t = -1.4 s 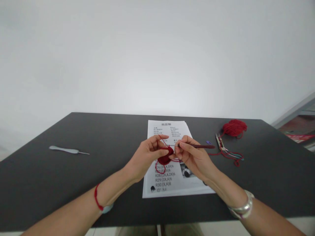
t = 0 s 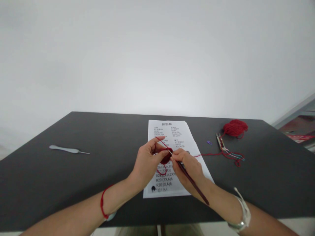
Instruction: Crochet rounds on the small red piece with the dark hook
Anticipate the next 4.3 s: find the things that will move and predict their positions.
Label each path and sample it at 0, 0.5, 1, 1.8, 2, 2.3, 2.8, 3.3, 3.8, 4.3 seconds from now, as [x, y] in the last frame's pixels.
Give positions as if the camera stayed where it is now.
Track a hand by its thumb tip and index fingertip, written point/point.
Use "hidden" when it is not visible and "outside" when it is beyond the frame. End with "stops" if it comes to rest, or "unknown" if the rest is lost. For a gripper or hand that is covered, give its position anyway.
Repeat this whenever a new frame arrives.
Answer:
small red crochet piece: [166, 157] [166, 161] [163, 152] [167, 159] [167, 161] [162, 156] [158, 161] [166, 156] stops
dark red-brown crochet hook: [188, 176] [182, 184] [200, 158] [194, 161] [184, 182] [200, 155] [200, 155] [194, 150] [202, 153] [196, 173]
left hand: [171, 150]/[167, 138] [173, 153]/[169, 140] [166, 148]/[170, 140] [174, 154]/[169, 137] [174, 154]/[172, 139] [168, 150]/[169, 136] [165, 158]/[171, 144] [172, 151]/[170, 139] [171, 151]/[168, 138] [170, 151]/[167, 139]
right hand: [174, 160]/[172, 165] [173, 161]/[168, 167] [178, 150]/[182, 156] [174, 154]/[177, 157] [173, 161]/[171, 166] [179, 152]/[184, 152] [183, 157]/[187, 155] [179, 146]/[182, 149] [181, 149]/[186, 152] [177, 158]/[177, 163]

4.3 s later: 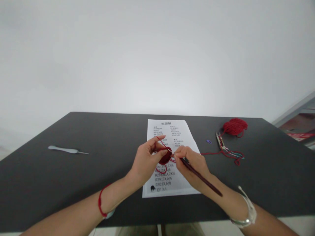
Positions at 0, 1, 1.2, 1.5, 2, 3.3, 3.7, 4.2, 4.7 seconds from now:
dark red-brown crochet hook: [195, 172] [198, 164] [201, 153] [193, 152] [192, 171] [197, 150] [192, 147] [199, 150] [203, 159]
left hand: [169, 150]/[166, 138] [163, 149]/[168, 140] [165, 150]/[168, 146] [171, 152]/[169, 135] [171, 152]/[170, 136] [168, 156]/[172, 140] [172, 152]/[170, 139] [170, 152]/[168, 138] [170, 151]/[168, 137]
right hand: [176, 157]/[176, 163] [177, 154]/[180, 160] [178, 149]/[183, 153] [177, 150]/[181, 152] [174, 159]/[174, 162] [184, 153]/[188, 153] [179, 144]/[183, 148] [181, 149]/[185, 151] [179, 152]/[185, 155]

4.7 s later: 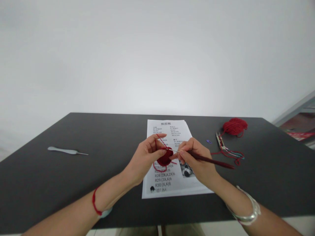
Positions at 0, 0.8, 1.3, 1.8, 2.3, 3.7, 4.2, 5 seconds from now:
small red crochet piece: [165, 157] [165, 159] [165, 157] [162, 152] [162, 152] [165, 156] [169, 159] [173, 159]
dark red-brown crochet hook: [203, 159] [184, 172] [182, 177] [197, 159] [197, 165] [200, 151] [191, 151] [192, 150]
left hand: [169, 150]/[167, 137] [171, 153]/[168, 140] [167, 150]/[165, 134] [159, 148]/[166, 134] [161, 147]/[167, 143] [169, 150]/[168, 136] [172, 154]/[169, 139] [170, 159]/[173, 143]
right hand: [178, 151]/[185, 155] [171, 160]/[170, 166] [171, 161]/[170, 170] [176, 152]/[179, 157] [176, 156]/[178, 160] [181, 148]/[184, 149] [175, 149]/[174, 149] [176, 153]/[180, 149]

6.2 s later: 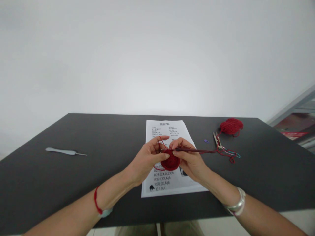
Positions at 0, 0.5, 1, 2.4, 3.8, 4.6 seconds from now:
small red crochet piece: [170, 160] [169, 162] [172, 162] [165, 159] [166, 156] [161, 155]
dark red-brown crochet hook: [189, 150] [189, 151] [187, 149] [195, 152] [198, 157] [199, 154]
left hand: [172, 155]/[170, 139] [171, 154]/[169, 139] [172, 155]/[170, 135] [171, 153]/[167, 135] [170, 150]/[161, 129] [166, 149]/[164, 132]
right hand: [172, 152]/[175, 149] [171, 153]/[174, 152] [174, 152]/[178, 150] [176, 151]/[178, 150] [177, 149]/[178, 150] [179, 149]/[182, 150]

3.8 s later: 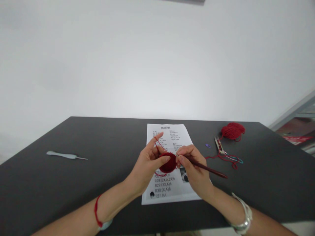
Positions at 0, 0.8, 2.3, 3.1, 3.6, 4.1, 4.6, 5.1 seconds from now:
dark red-brown crochet hook: [200, 165] [201, 162] [193, 156] [190, 155] [193, 156] [197, 157] [201, 161] [198, 175]
left hand: [172, 156]/[163, 134] [168, 156]/[165, 137] [174, 160]/[167, 140] [171, 159]/[168, 138] [171, 159]/[169, 138] [169, 158]/[166, 138] stops
right hand: [179, 156]/[180, 157] [180, 156]/[184, 157] [175, 157]/[177, 154] [176, 159]/[181, 155] [177, 159]/[181, 157] [178, 157]/[183, 156] [179, 158]/[185, 160] [178, 164]/[181, 171]

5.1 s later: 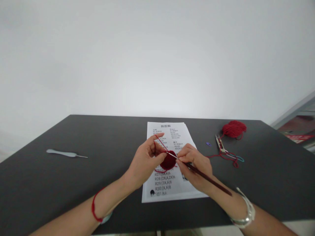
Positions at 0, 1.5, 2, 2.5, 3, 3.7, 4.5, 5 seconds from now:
small red crochet piece: [168, 161] [164, 156] [171, 161] [167, 162] [161, 165] [162, 163] [173, 166] [176, 168]
dark red-brown crochet hook: [199, 172] [197, 156] [192, 149] [190, 150] [196, 152] [194, 153] stops
left hand: [168, 154]/[165, 136] [163, 150]/[163, 135] [170, 153]/[167, 137] [172, 155]/[167, 135] [168, 159]/[171, 139] [170, 160]/[173, 142] [176, 162]/[172, 143] [174, 162]/[175, 142]
right hand: [178, 161]/[181, 168] [177, 153]/[181, 156] [179, 148]/[184, 150] [178, 149]/[184, 152] [182, 153]/[188, 153] [184, 155]/[189, 155] [177, 157]/[180, 154] [179, 157]/[182, 155]

